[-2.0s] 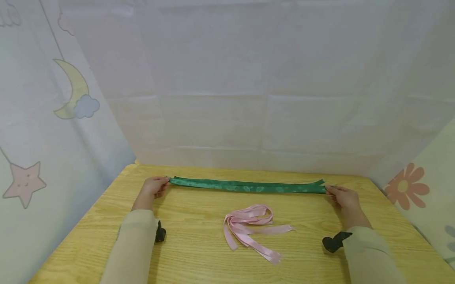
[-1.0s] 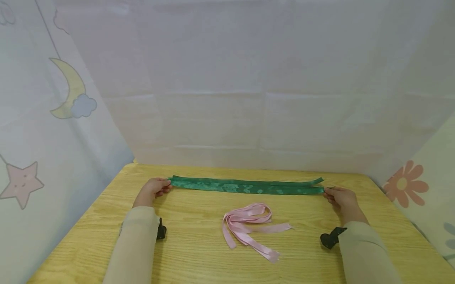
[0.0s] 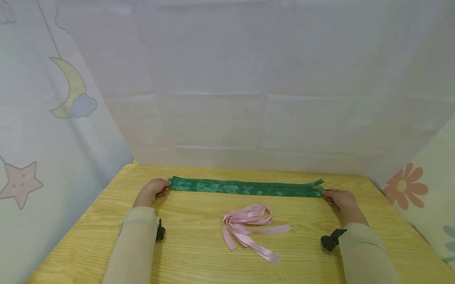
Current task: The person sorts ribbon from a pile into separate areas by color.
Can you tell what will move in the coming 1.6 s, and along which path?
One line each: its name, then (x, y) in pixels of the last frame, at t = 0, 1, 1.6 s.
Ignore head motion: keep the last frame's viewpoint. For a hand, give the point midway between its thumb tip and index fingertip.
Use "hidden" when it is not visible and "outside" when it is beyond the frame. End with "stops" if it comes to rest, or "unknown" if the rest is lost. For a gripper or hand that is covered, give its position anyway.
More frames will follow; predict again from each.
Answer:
left hand: (174, 185) (166, 179) (202, 170)
right hand: (332, 194) (342, 186) (298, 175)

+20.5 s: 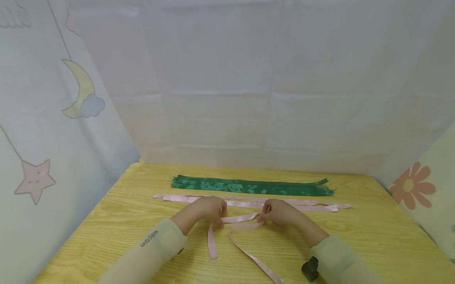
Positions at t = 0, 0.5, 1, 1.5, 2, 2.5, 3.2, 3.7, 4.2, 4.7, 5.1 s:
pink satin ribbon: (256, 216) (256, 215) (252, 206) (252, 204) (252, 204) (252, 203) (251, 211) stops
left hand: (228, 223) (223, 211) (204, 202) (188, 197) (179, 198) (175, 198) (170, 200) (172, 198) (173, 199) (173, 204) (172, 205)
right hand: (266, 218) (273, 219) (298, 211) (327, 213) (336, 211) (343, 209) (343, 214) (341, 212) (339, 212) stops

